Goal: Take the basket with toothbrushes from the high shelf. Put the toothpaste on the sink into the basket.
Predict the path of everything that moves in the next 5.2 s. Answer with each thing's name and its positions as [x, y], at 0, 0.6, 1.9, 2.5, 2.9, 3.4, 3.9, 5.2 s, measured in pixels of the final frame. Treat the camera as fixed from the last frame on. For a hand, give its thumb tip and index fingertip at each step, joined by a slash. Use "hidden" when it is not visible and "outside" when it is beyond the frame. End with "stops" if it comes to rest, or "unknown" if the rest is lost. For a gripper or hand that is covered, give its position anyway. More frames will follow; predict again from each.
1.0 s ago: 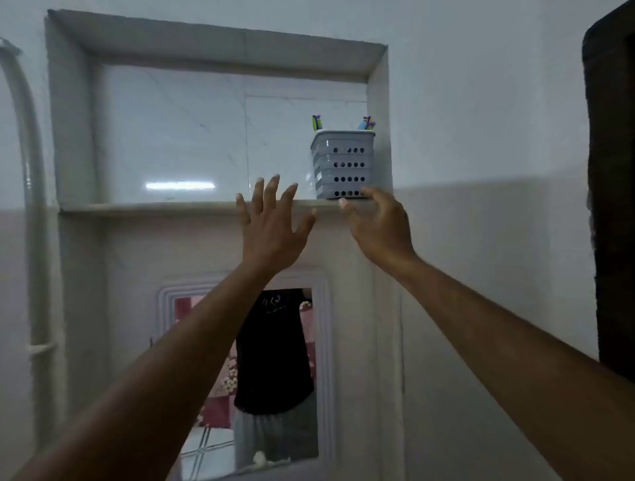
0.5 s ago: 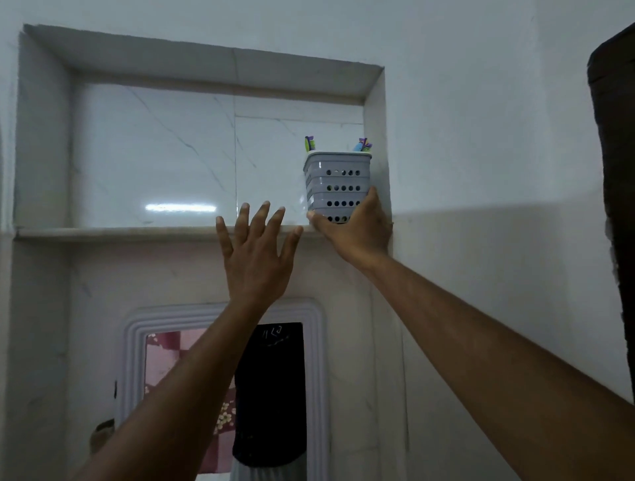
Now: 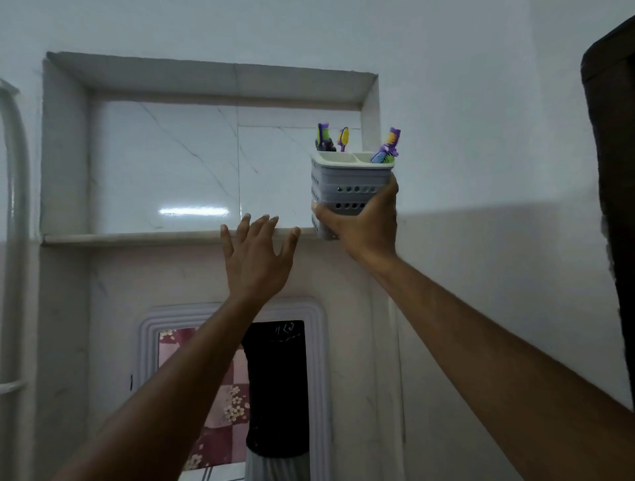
grey perforated toothbrush basket: [351, 193] [358, 403] outside outside outside outside outside outside
left hand: [294, 230]/[274, 216] [285, 408]/[276, 391] outside outside outside outside outside outside
right hand: [312, 204]/[380, 173] [321, 422]/[387, 361] outside outside outside outside outside outside

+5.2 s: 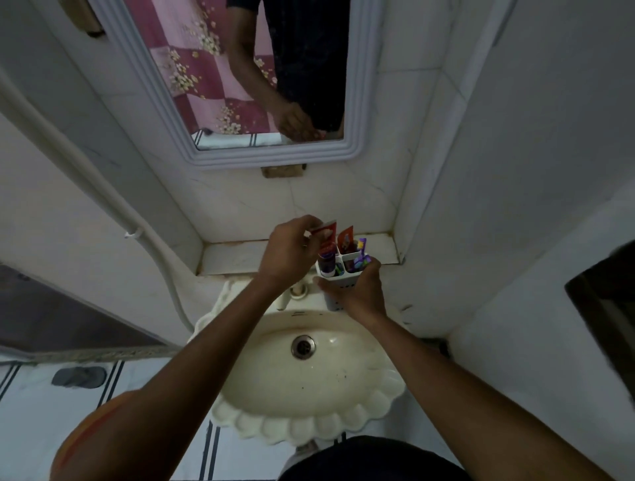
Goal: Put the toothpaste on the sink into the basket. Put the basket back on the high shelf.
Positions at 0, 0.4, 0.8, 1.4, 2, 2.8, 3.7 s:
grey perforated toothbrush basket: [341, 278] [345, 277] [343, 278] [341, 276] [370, 207] hidden hidden
bright red toothpaste tube: [345, 242] [350, 243] [347, 242] [345, 240] [377, 150] hidden hidden
red and purple toothpaste tube with white cap: [326, 248] [331, 264] [333, 265] [331, 263] [354, 179] hidden hidden
left hand: [326, 229]/[322, 228] [323, 250]/[324, 249] [324, 253]/[326, 254] [304, 246]/[297, 232] [309, 202]/[291, 181] unknown
right hand: [315, 279]/[357, 259] [317, 278]/[358, 259] [313, 283]/[361, 257] [316, 280]/[357, 257] [339, 206]/[396, 171] unknown

